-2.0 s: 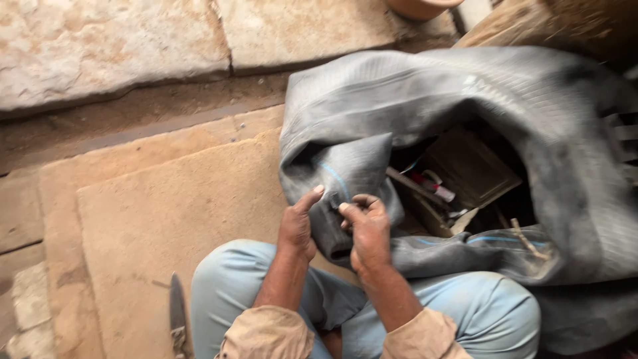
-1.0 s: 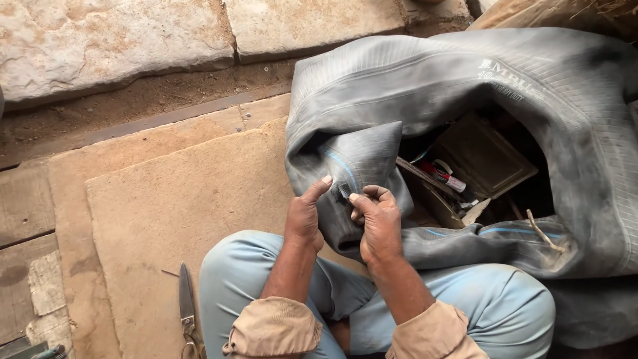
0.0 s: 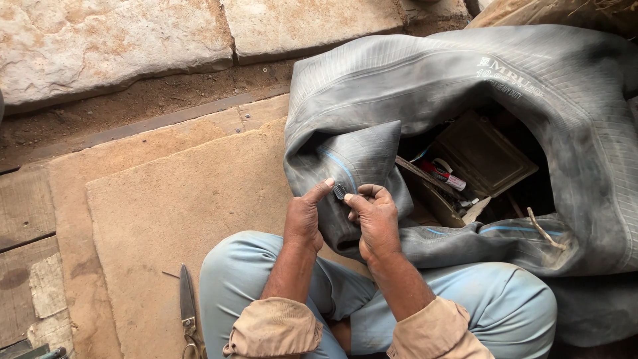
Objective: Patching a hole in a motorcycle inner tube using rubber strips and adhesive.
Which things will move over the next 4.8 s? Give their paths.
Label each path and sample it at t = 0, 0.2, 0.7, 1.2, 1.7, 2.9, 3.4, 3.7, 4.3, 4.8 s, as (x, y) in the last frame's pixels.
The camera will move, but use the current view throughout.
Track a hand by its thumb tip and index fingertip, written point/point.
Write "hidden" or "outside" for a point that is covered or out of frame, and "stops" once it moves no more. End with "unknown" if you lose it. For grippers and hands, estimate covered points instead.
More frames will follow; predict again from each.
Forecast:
thin bent metal rod: hidden hidden hidden (393, 232) (401, 229) (369, 176) stops
left hand: (329, 181)/(334, 182) (332, 184)/(334, 186) (333, 185)/(333, 187) (328, 181)/(335, 184) (341, 215)/(343, 208) (335, 213)/(339, 209) (335, 216)/(339, 210) (335, 214)/(339, 202) stops
right hand: (347, 196)/(360, 187) (347, 196)/(359, 187) (357, 196)/(368, 187) (385, 235)/(396, 241) (394, 232)/(399, 239) (360, 182)/(354, 178) (358, 180)/(355, 179) (359, 179)/(355, 179) (354, 182)/(352, 182) (354, 182)/(352, 184)

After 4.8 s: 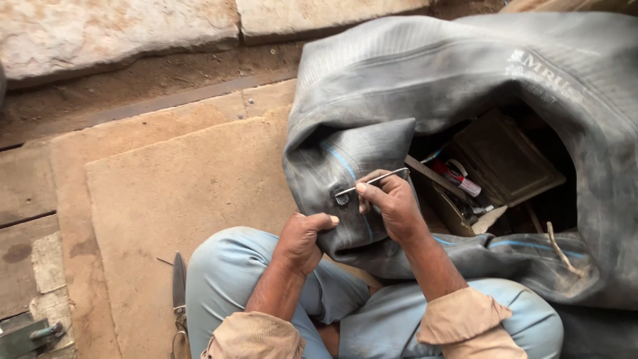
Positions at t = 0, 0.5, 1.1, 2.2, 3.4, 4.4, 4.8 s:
large gray rubber inner tube: (481, 86) (478, 85) (431, 94) (479, 88) (480, 84) stops
left hand: (333, 219)/(340, 207) (331, 219)/(338, 205) (323, 218)/(328, 210) (334, 218)/(339, 202) (311, 186)/(329, 186) stops

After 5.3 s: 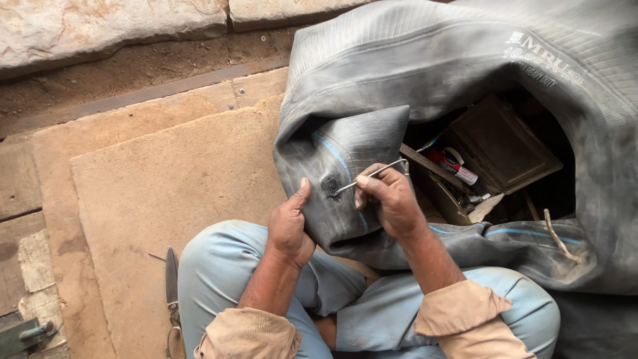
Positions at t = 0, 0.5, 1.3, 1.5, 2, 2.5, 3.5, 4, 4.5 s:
thin bent metal rod: (370, 176) (370, 178) (376, 176) (374, 182) (374, 183) (376, 186) (376, 184) (374, 188) (375, 183)
large gray rubber inner tube: (477, 69) (479, 71) (478, 68) (474, 71) (477, 70) (477, 69) (480, 68) (479, 81) (477, 85)
left hand: (301, 179)/(322, 178) (303, 180)/(324, 180) (320, 191)/(329, 182) (326, 206)/(331, 187) (327, 204)/(332, 193) (326, 205)/(333, 195) (327, 206)/(333, 198) (327, 208)/(332, 203) (327, 207)/(333, 205)

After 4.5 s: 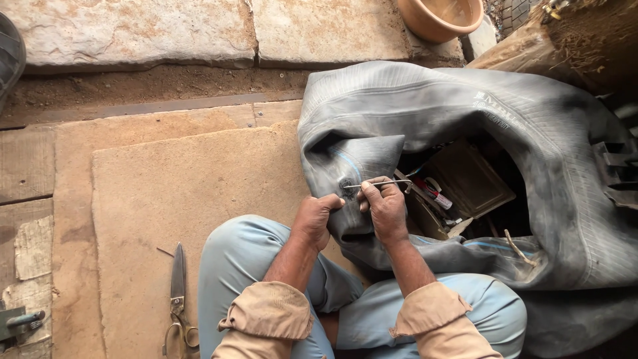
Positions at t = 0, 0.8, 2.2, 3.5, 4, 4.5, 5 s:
thin bent metal rod: (379, 183) (378, 176) (378, 176) (376, 201) stops

